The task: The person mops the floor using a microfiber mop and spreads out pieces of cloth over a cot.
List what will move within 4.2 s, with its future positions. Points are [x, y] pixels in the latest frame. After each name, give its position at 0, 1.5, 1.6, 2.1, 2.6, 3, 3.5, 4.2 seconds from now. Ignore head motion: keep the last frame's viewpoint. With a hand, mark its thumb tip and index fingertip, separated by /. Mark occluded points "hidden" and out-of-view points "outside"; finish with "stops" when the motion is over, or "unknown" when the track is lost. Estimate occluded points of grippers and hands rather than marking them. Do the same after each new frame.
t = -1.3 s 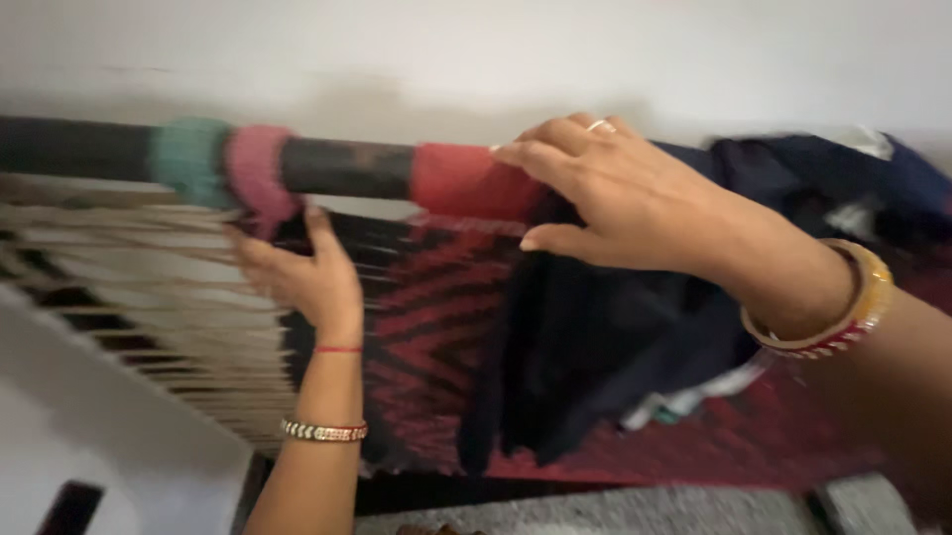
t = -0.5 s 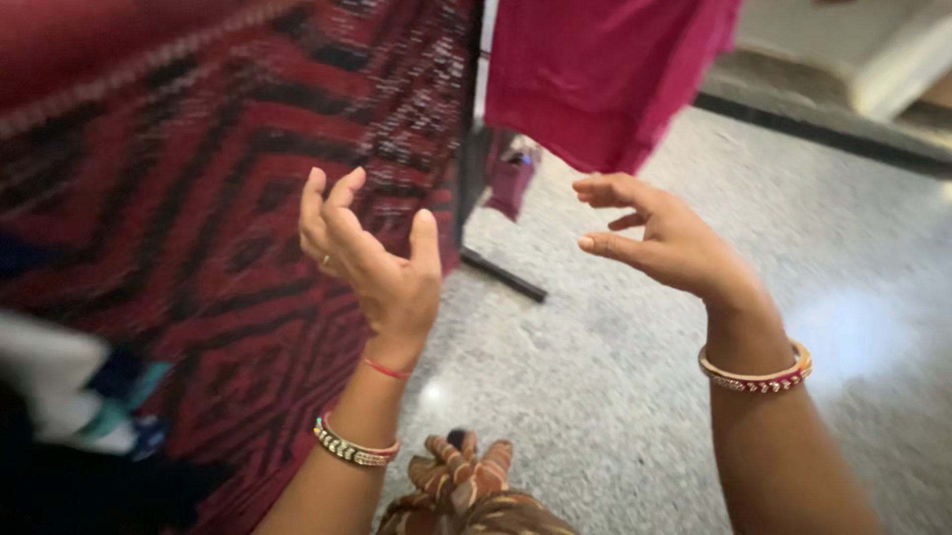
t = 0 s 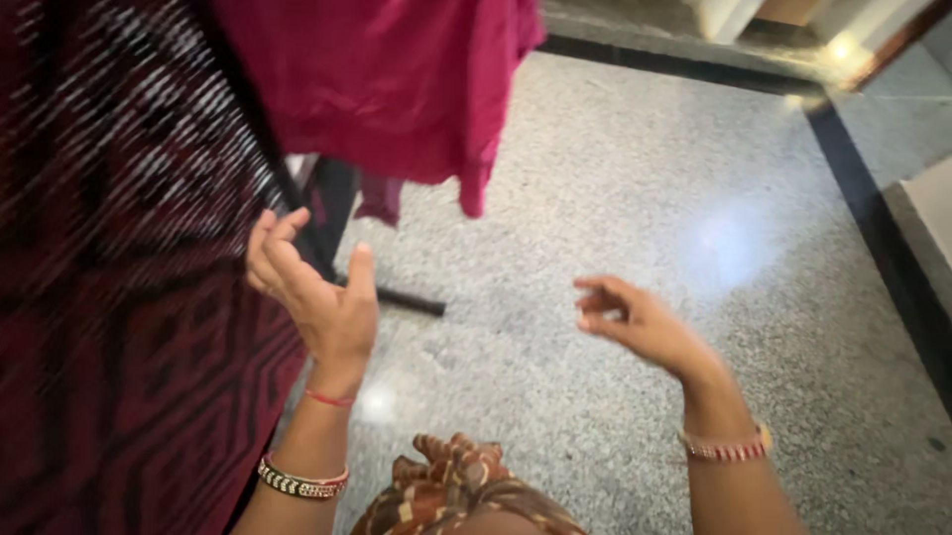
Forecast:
left hand: [363, 245]/[303, 212] outside outside outside outside outside outside outside
right hand: [584, 324]/[578, 288] [613, 80]/[599, 73] [605, 70]/[593, 64] [548, 3]/[533, 3] outside outside outside outside

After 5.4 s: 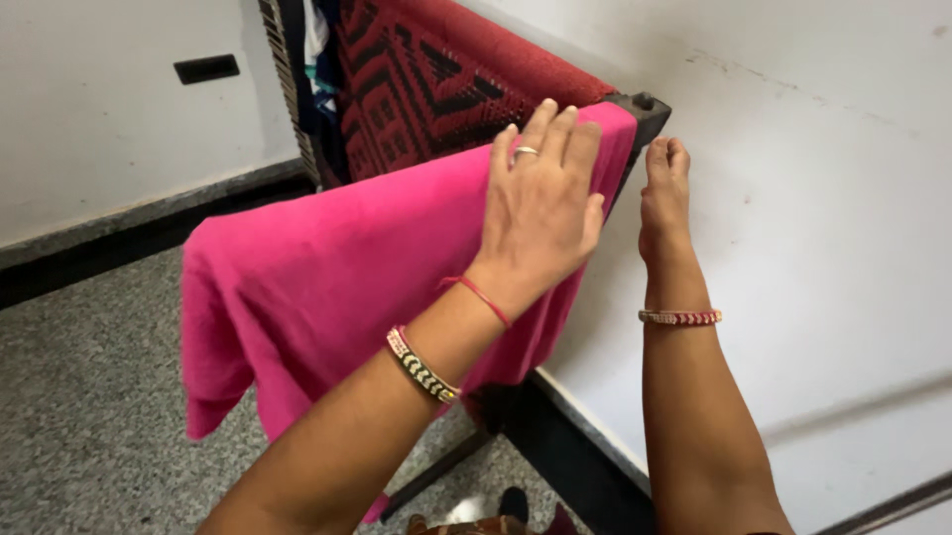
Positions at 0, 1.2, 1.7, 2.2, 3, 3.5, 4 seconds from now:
red and black woven cot: [431, 111] [492, 120] [485, 133] [461, 129] [495, 359] stops
left hand: [596, 201]/[588, 128] [612, 171]/[616, 163] [625, 169]/[619, 174] [616, 168]/[608, 182] [488, 261]/[450, 182] [508, 278]/[489, 189] [669, 432]/[635, 349]
right hand: [660, 139]/[665, 135] [661, 145]/[611, 144] [669, 140]/[625, 135] [665, 133]/[622, 122] [558, 292]/[566, 273] [571, 349]/[573, 323] [725, 374]/[714, 353]

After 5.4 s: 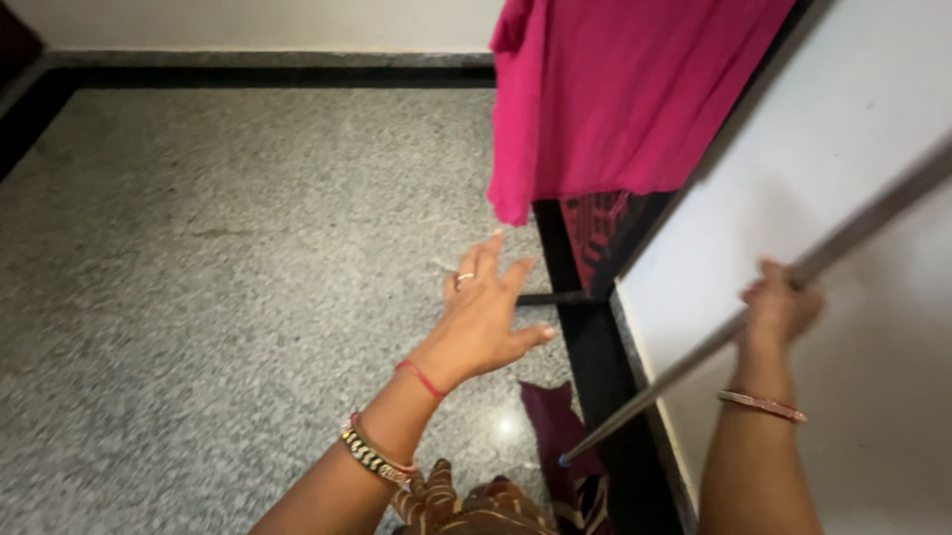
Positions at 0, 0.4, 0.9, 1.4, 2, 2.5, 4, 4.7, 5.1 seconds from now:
mop with steel pole, blue grip and maroon cloth head: [729, 330] [606, 302] [560, 444] outside outside outside outside outside outside
left hand: [548, 337]/[528, 257] [578, 380]/[535, 275] [615, 393]/[577, 370] outside unknown
right hand: [769, 262]/[776, 270] [567, 293]/[575, 309] [505, 401]/[525, 418] [546, 511]/[550, 491] [570, 489]/[565, 487] outside outside outside outside

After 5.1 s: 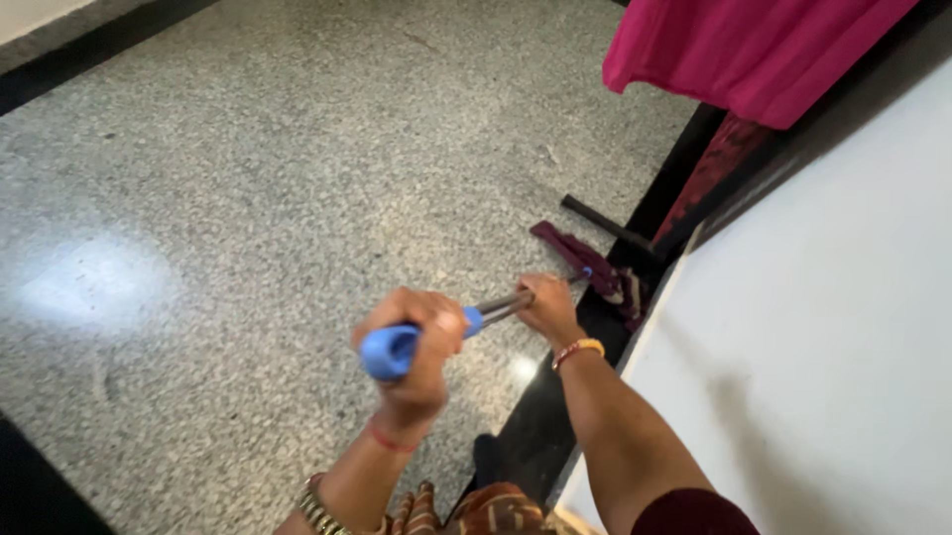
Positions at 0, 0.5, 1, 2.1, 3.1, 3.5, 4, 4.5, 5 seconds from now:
mop with steel pole, blue grip and maroon cloth head: [503, 308] [532, 286] [432, 340] [352, 217] outside [429, 11] outside outside outside
left hand: [442, 315]/[432, 337] [515, 299]/[502, 313] [311, 270]/[255, 345] outside/[123, 46] outside outside outside outside outside
right hand: [517, 302]/[521, 295] [537, 282]/[544, 274] [440, 339]/[470, 341] [389, 242]/[396, 232] [394, 80]/[390, 72] [450, 77]/[455, 70] [479, 28]/[490, 26] [589, 44]/[593, 42] [520, 1]/outside

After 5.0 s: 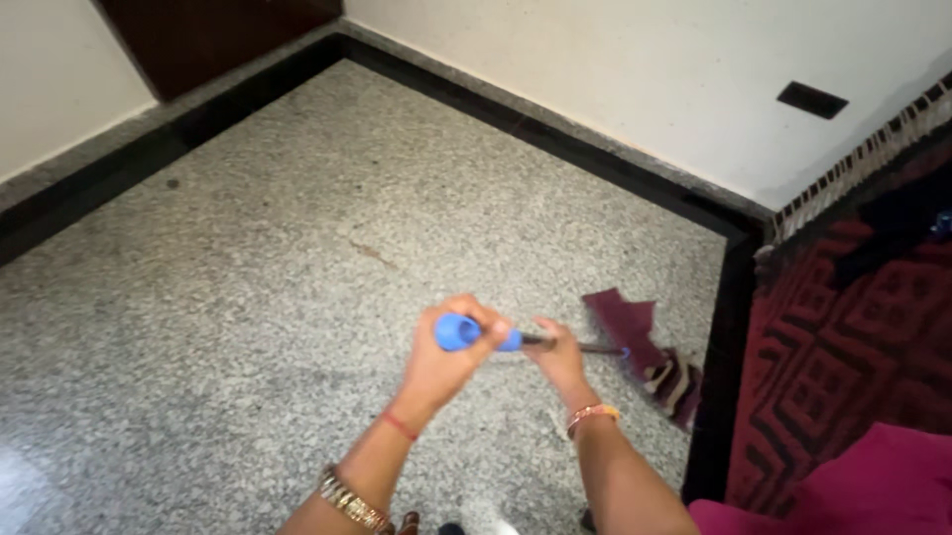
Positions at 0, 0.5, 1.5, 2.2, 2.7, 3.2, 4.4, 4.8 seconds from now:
mop with steel pole, blue grip and maroon cloth head: [533, 340] [153, 410] [401, 212] outside outside outside outside outside
right hand: [523, 347]/[538, 321] [246, 367]/[256, 355] [412, 238]/[428, 219] [42, 300]/[25, 286] outside outside outside outside

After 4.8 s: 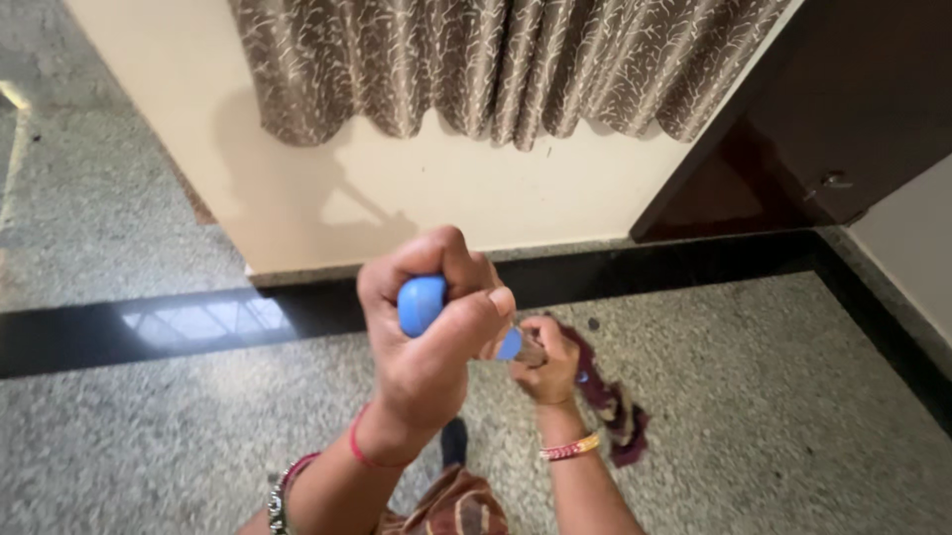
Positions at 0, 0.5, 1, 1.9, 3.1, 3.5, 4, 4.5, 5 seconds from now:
mop with steel pole, blue grip and maroon cloth head: [524, 349] [613, 219] [504, 210] [27, 205] outside outside outside outside outside
left hand: [494, 292]/[451, 318] [606, 172]/[572, 191] [456, 129]/[448, 163] outside unknown
right hand: [514, 342]/[526, 326] [602, 244]/[606, 239] [510, 246]/[517, 241] [145, 252]/[169, 247] outside outside outside outside outside

